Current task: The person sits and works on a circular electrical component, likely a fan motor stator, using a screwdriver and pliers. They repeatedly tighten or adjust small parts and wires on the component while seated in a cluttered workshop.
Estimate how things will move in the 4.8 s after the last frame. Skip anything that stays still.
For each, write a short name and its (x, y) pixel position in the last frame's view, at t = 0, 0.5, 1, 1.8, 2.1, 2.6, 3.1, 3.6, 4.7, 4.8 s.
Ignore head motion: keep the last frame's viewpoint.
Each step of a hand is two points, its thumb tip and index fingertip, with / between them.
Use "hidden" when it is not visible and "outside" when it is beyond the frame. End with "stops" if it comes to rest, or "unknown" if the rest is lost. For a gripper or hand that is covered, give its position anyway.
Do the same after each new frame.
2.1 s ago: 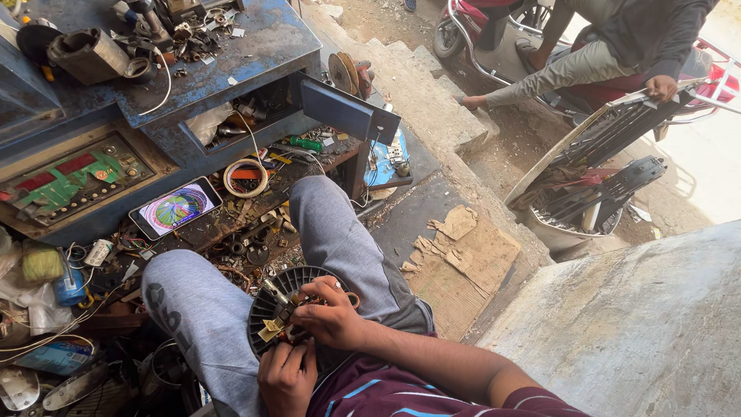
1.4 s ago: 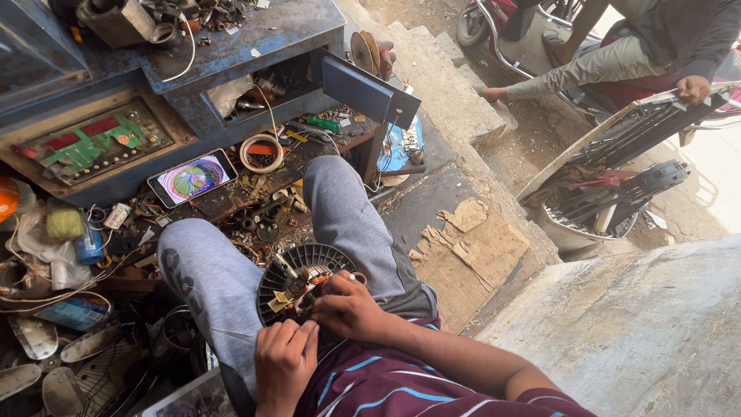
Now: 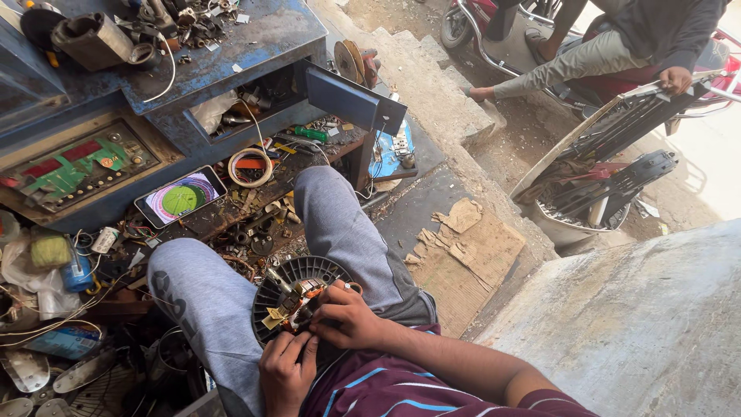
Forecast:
fan motor stator with copper windings: (299, 306) (301, 304) (301, 308) (297, 307) (311, 321) (295, 312) (291, 311) (297, 308) (293, 313) (294, 317)
left hand: (315, 336)/(308, 332) (307, 339)/(301, 334) (288, 269)/(274, 270) (252, 264)/(244, 264) (263, 338)/(255, 339) (282, 353)/(283, 358) (256, 283)/(247, 290) (298, 354)/(294, 363) (306, 359)/(308, 358) (304, 364)/(308, 367)
right hand: (314, 330)/(316, 322) (318, 328)/(323, 320) (313, 313)/(321, 315) (301, 273)/(293, 277) (301, 273)/(294, 296) (310, 338)/(302, 330) (300, 275)/(294, 294) (315, 340)/(310, 331) (300, 283)/(297, 288) (309, 325)/(305, 326)

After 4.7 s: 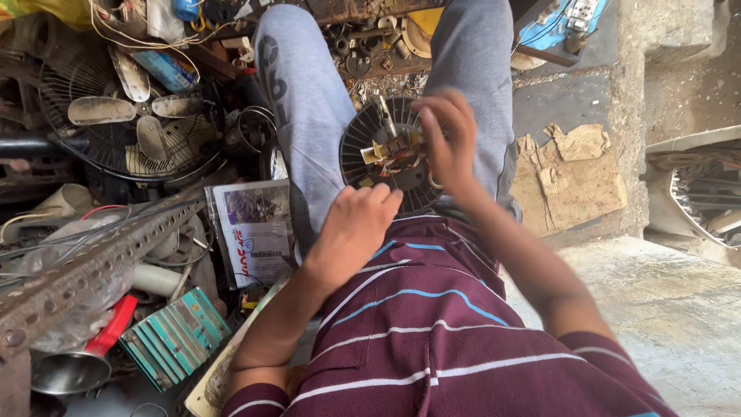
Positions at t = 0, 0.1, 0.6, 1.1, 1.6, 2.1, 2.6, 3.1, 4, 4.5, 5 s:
fan motor stator with copper windings: (394, 152) (396, 157) (398, 152) (399, 150) (390, 153) (389, 152) (397, 152) (392, 150) (393, 144) (420, 147) (394, 151)
left hand: (390, 203)/(391, 203) (385, 207)/(387, 211) (379, 83)/(369, 85) (396, 211)/(397, 212) (390, 100)/(379, 95) (390, 207)/(385, 208) (386, 98)/(378, 96) (396, 212)/(396, 200) (383, 193)/(383, 197) (403, 166)/(397, 174) (371, 106)/(356, 113)
right hand: (417, 123)/(409, 127) (407, 173)/(403, 172) (424, 123)/(416, 122) (410, 189)/(399, 172) (419, 145)/(425, 145) (402, 157)/(402, 153) (416, 157)/(415, 158) (416, 124)/(414, 124) (412, 114)/(407, 125) (400, 186)/(403, 173) (421, 116)/(401, 132)

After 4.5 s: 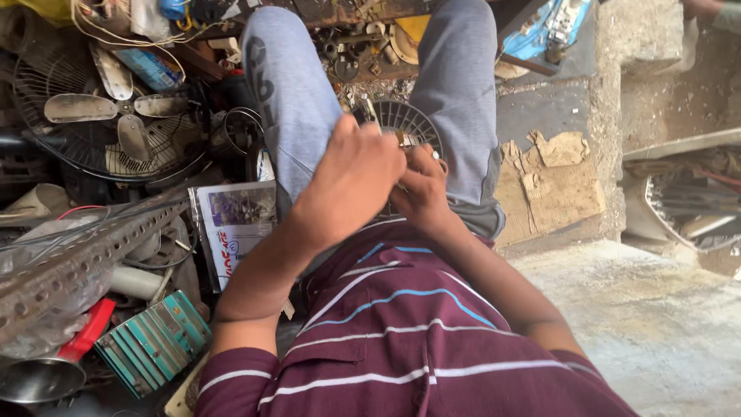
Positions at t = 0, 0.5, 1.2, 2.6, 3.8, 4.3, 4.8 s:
fan motor stator with copper windings: (405, 148) (380, 152) (404, 154) (377, 154) (386, 158) (407, 155) (386, 158)
left hand: (388, 166)/(383, 174) (357, 107)/(342, 114) (394, 132)/(387, 136) (354, 99)/(338, 99) (355, 156)/(348, 158) (392, 134)/(388, 139) (352, 153)/(343, 165)
right hand: (385, 187)/(389, 174) (406, 118)/(386, 134) (387, 178)/(396, 170) (411, 117)/(399, 113) (396, 102)/(383, 132) (392, 177)/(398, 170) (399, 99)/(382, 128)

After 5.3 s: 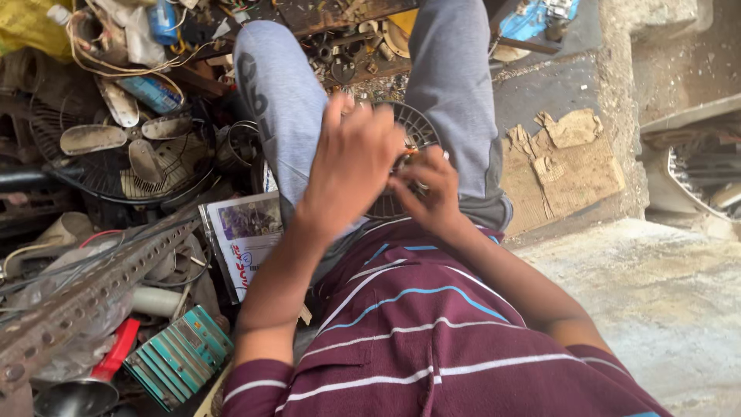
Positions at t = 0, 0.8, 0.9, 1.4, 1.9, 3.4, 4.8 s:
fan motor stator with copper windings: (408, 155) (377, 160) (376, 159) (376, 157) (378, 157) (374, 159) (380, 157)
left hand: (392, 147)/(387, 152) (373, 115)/(364, 111) (358, 108)/(346, 111) (381, 211)/(376, 216) (378, 91)/(363, 88) (367, 201)/(362, 203) (381, 219)/(378, 211)
right hand: (388, 185)/(396, 176) (395, 143)/(403, 146) (403, 127)/(392, 137) (391, 181)/(386, 181) (390, 154)/(397, 150) (389, 114)/(382, 136) (387, 184)/(386, 178)

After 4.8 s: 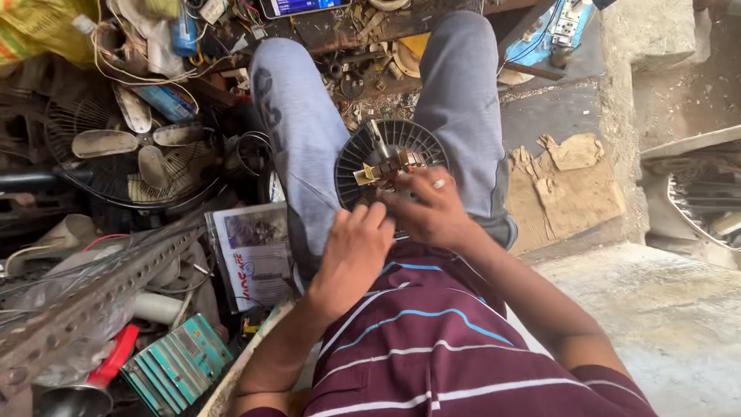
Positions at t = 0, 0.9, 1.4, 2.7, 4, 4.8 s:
left hand: (389, 232)/(387, 224) (416, 135)/(407, 126) (390, 138)/(385, 132) (339, 123)/(328, 129) (366, 161)/(355, 159) (394, 115)/(384, 122)
right hand: (395, 199)/(394, 192) (406, 179)/(415, 168) (397, 185)/(407, 183) (407, 127)/(388, 152) (406, 129)/(387, 164) (399, 187)/(405, 185)

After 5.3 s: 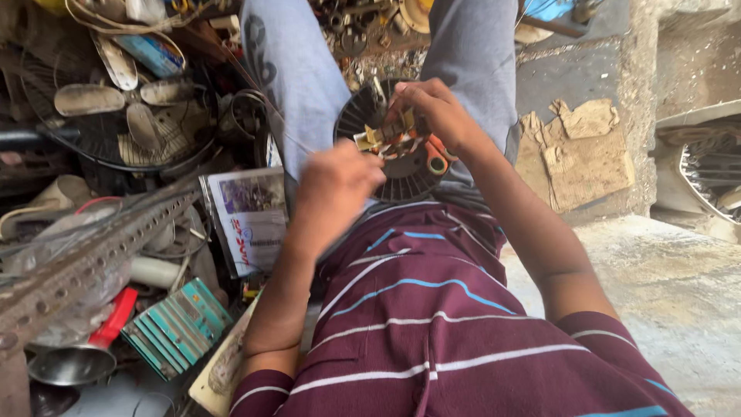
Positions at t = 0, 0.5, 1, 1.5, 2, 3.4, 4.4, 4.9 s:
fan motor stator with copper windings: (390, 139) (414, 135) (392, 141) (412, 130) (383, 134) (388, 125) (382, 138) (390, 141)
left hand: (378, 170)/(368, 167) (400, 115)/(398, 109) (362, 141)/(349, 144) (396, 142)/(390, 146) (380, 76)/(366, 73) (374, 63)/(359, 61) (351, 79)/(339, 85) (382, 196)/(384, 198)
right hand: (400, 84)/(389, 113) (401, 154)/(409, 146) (402, 77)/(388, 110) (400, 162)/(405, 153) (393, 140)/(389, 134) (392, 135)/(391, 131) (411, 98)/(394, 124) (409, 158)/(401, 146)

